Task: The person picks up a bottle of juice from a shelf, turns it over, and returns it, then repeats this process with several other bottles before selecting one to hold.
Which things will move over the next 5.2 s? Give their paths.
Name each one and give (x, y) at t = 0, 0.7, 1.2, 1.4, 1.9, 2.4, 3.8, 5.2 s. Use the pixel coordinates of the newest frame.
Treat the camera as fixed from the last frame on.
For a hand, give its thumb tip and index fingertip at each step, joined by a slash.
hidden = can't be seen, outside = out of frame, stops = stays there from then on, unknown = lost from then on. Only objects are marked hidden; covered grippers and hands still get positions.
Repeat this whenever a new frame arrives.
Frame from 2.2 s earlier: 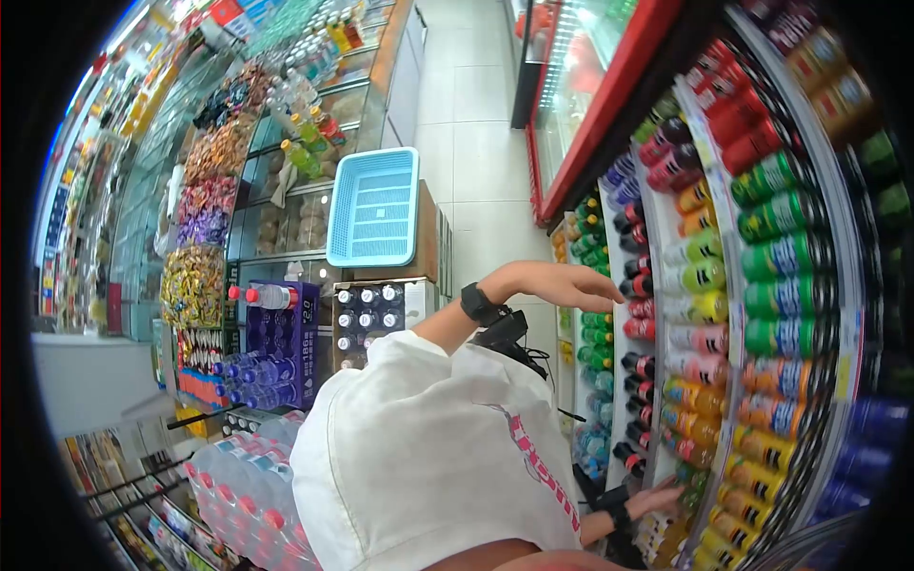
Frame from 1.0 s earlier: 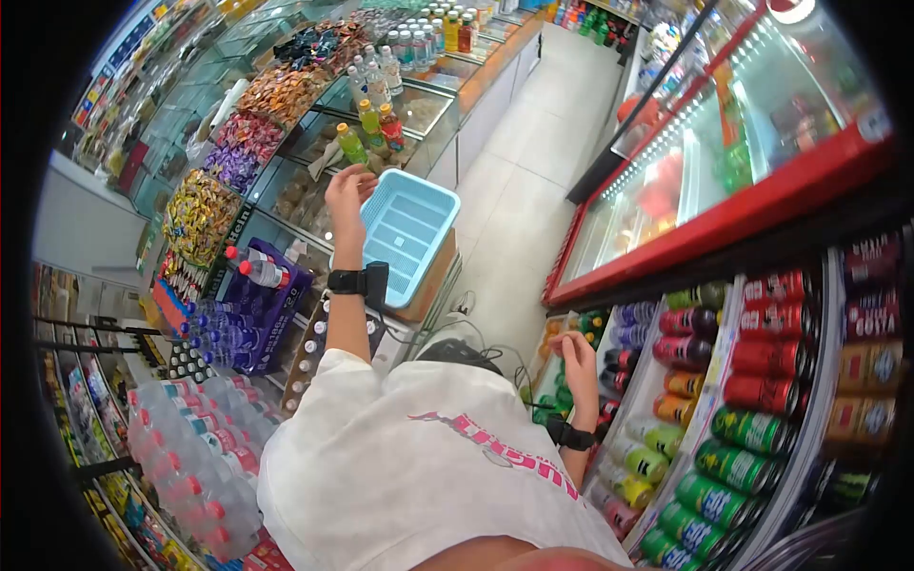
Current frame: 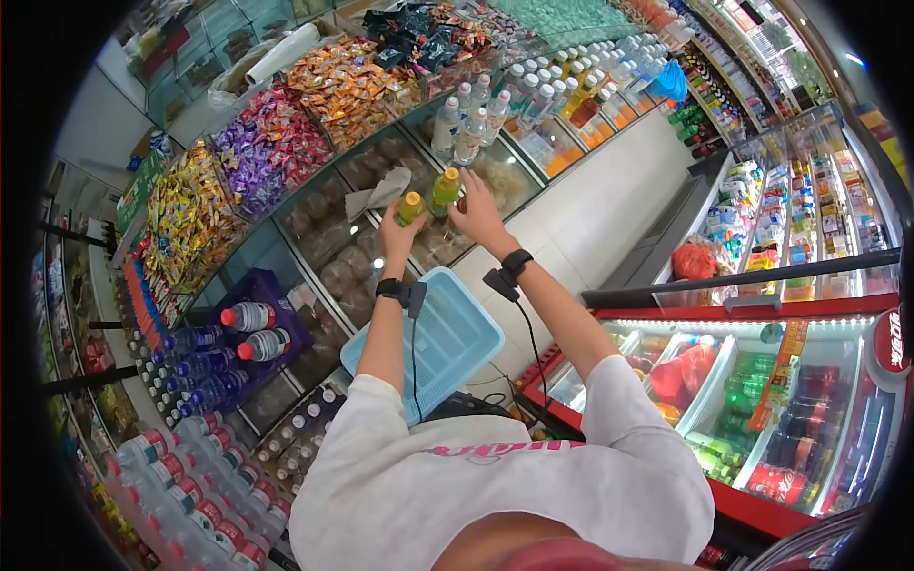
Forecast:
green-label Qoo juice bottle: (410, 208) (363, 248) (540, 367) (564, 466) outside outside outside outside
green-label Qoo juice bottle: (444, 191) (449, 177) (601, 418) (579, 520) outside outside outside outside
left hand: (426, 213)/(401, 197) (370, 242)/(337, 230) (553, 318)/(580, 334) (611, 455)/(614, 450) outside outside outside outside
right hand: (453, 202)/(466, 167) (471, 179)/(483, 157) (672, 419)/(665, 396) (640, 543)/(638, 521) outside outside outside outside

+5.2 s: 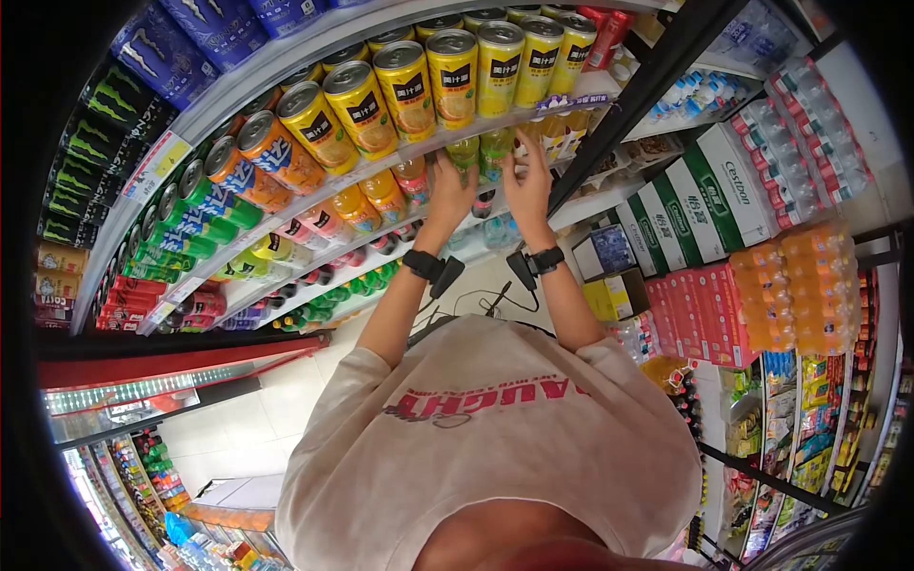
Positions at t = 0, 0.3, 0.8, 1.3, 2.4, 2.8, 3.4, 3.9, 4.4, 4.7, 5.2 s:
pink-label Qoo juice bottle: (413, 178) (413, 178) (413, 178) (413, 178) (414, 175) (432, 194) (349, 306) (256, 382) (250, 418) (247, 406) (266, 381)
left hand: (475, 165)/(445, 142) (468, 194)/(453, 167) (474, 191)/(458, 165) (478, 172)/(450, 163) (384, 270)/(387, 258) (355, 280)/(361, 267) (346, 346)/(334, 298) (238, 393)/(236, 384) (218, 438)/(208, 431) (223, 416)/(193, 419) (236, 404)/(205, 408)
right hand: (507, 156)/(518, 136) (498, 188)/(510, 167) (488, 183)/(506, 159) (502, 203)/(498, 194) (403, 182)/(418, 142) (408, 212)/(427, 176) (331, 324)/(325, 273) (273, 411)/(263, 386) (277, 429)/(237, 407) (285, 415)/(239, 387) (284, 354)/(295, 391)

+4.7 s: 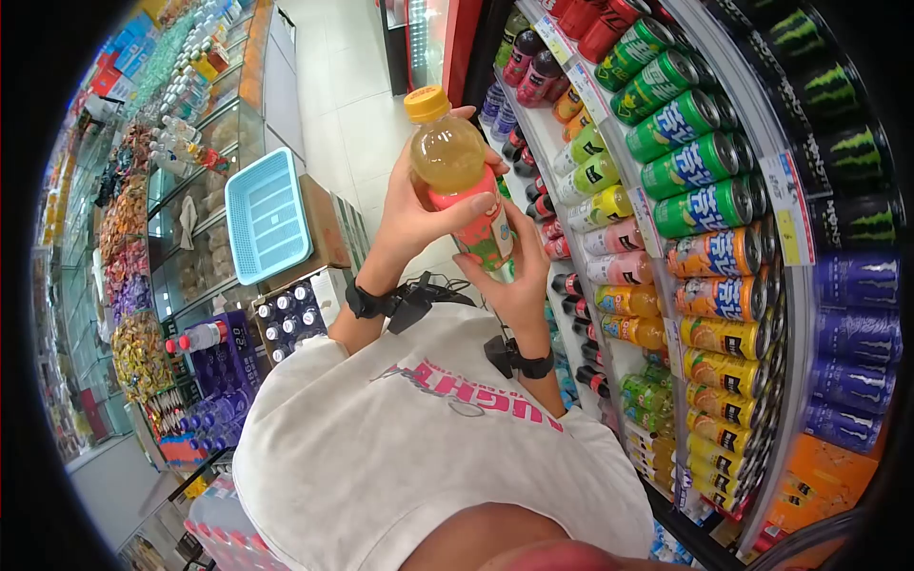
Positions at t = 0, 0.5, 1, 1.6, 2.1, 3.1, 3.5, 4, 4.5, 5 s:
pink-label Qoo juice bottle: (461, 186) (493, 224) (438, 159) (341, 118) (331, 118) (409, 79) (392, 60) (349, 43) (340, 60) (346, 70)
left hand: (489, 194)/(469, 112) (514, 233)/(490, 146) (438, 128)/(386, 74) (286, 71)/(289, 53) (268, 73)/(272, 55) (416, 19)/outside outside outside (316, 19)/(330, 28) (322, 36)/(334, 40)
right hand: (458, 257)/(501, 195) (547, 285)/(486, 270) (480, 184)/(442, 170) (363, 107)/(303, 153) (357, 109)/(305, 149) (458, 73)/(396, 99) (428, 49)/(373, 81) (366, 26)/(326, 56) (333, 28)/(320, 51) (340, 30)/(316, 54)

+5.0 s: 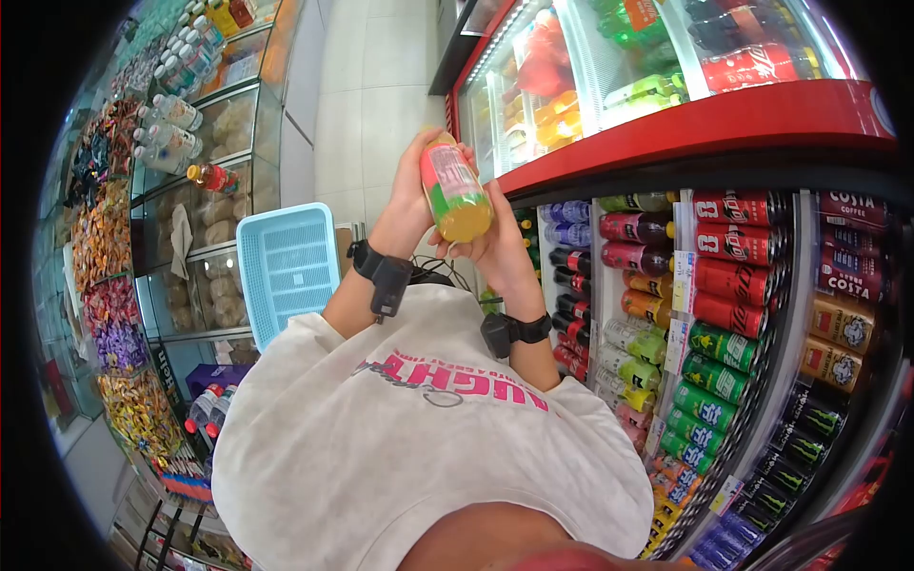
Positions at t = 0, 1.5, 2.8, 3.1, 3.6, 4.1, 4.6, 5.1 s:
pink-label Qoo juice bottle: (454, 187) (522, 220) (548, 230) (542, 233) (519, 236) (457, 215) (268, 228) (193, 266)
left hand: (441, 127)/(457, 147) (523, 160)/(492, 145) (550, 179)/(545, 142) (541, 180)/(544, 150) (490, 175)/(520, 150) (433, 154)/(425, 131) (245, 196)/(252, 180) (187, 252)/(179, 264)
right hand: (495, 183)/(441, 196) (562, 260)/(537, 232) (554, 304)/(556, 247) (543, 302)/(536, 254) (534, 296)/(534, 237) (484, 250)/(514, 201) (318, 271)/(306, 226) (276, 206)/(273, 214)

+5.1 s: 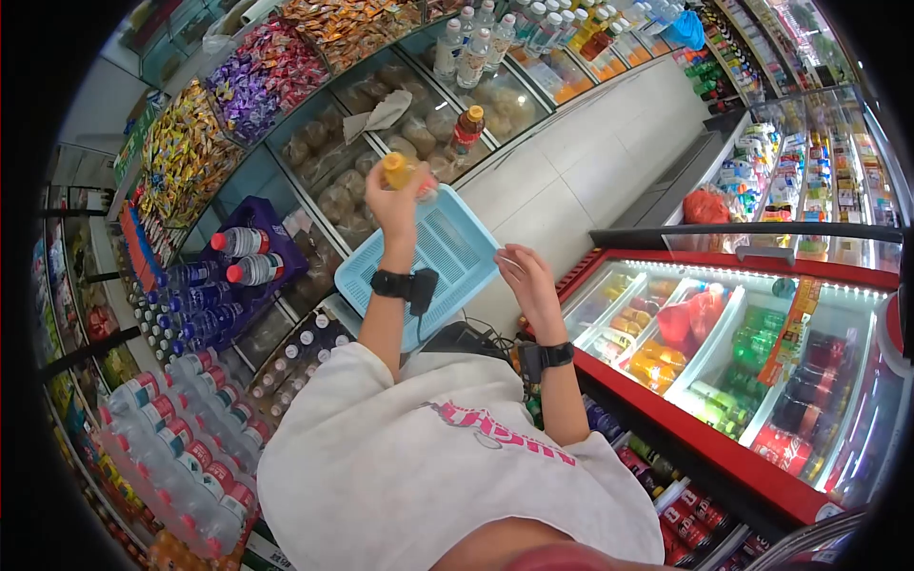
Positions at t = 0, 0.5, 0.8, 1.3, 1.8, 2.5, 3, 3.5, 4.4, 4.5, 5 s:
pink-label Qoo juice bottle: (407, 177) (371, 177) (372, 175) hidden hidden hidden hidden (378, 183) stops
orange Qoo juice bottle: hidden hidden hidden outside outside outside outside (574, 552) (608, 559) (611, 552) (604, 561)
left hand: (422, 167)/(397, 157) (392, 171)/(370, 160) (395, 175)/(345, 163) (660, 367)/(673, 340) outside outside outside (610, 525)/(609, 517) (623, 563)/(643, 544) (633, 558)/(648, 532) (621, 567)/(641, 541)
right hand: (520, 249)/(507, 245) (562, 281)/(550, 276) (586, 334)/(577, 325) (561, 542)/(560, 531) outside outside outside (562, 526)/(592, 519) (571, 548)/(584, 521) (565, 535)/(582, 517) (553, 539)/(562, 530)

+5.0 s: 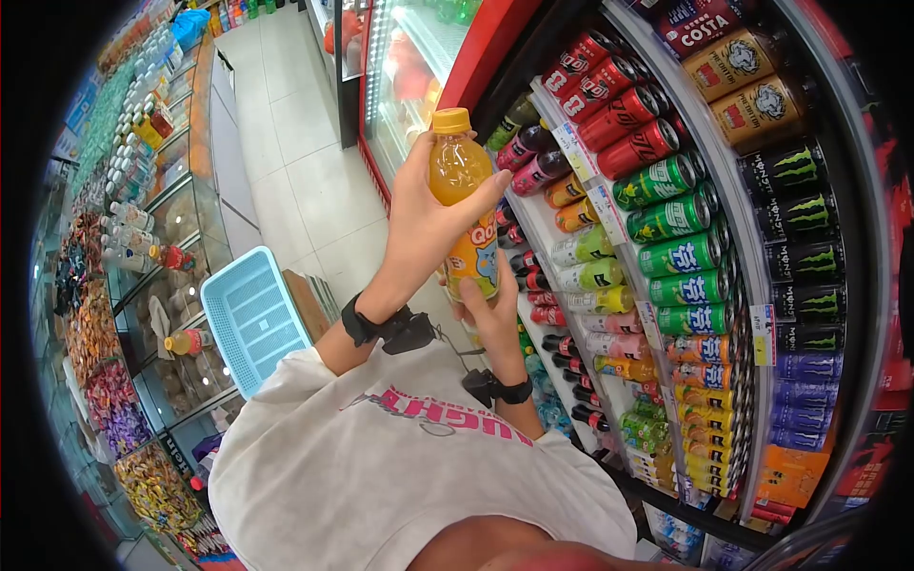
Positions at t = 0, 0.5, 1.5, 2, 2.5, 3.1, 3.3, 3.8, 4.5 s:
orange Qoo juice bottle: (464, 208) (446, 193) (390, 136) (397, 210) (303, 229) (222, 207) (187, 242) (135, 307) (133, 403)
left hand: (508, 178)/(472, 141) (486, 162)/(449, 132) (419, 104)/(382, 84) (417, 170)/(361, 148) (306, 195)/(292, 178) (177, 295)/(174, 299) (196, 239)/(195, 235) (145, 281)/(135, 295) (139, 401)/(143, 417)
right hand: (457, 278)/(466, 260) (446, 266)/(456, 251) (410, 218)/(420, 199) (441, 243)/(418, 237) (336, 264)/(327, 230) (244, 223)/(248, 213) (215, 258)/(213, 232) (177, 314)/(168, 294) (197, 272)/(193, 265)

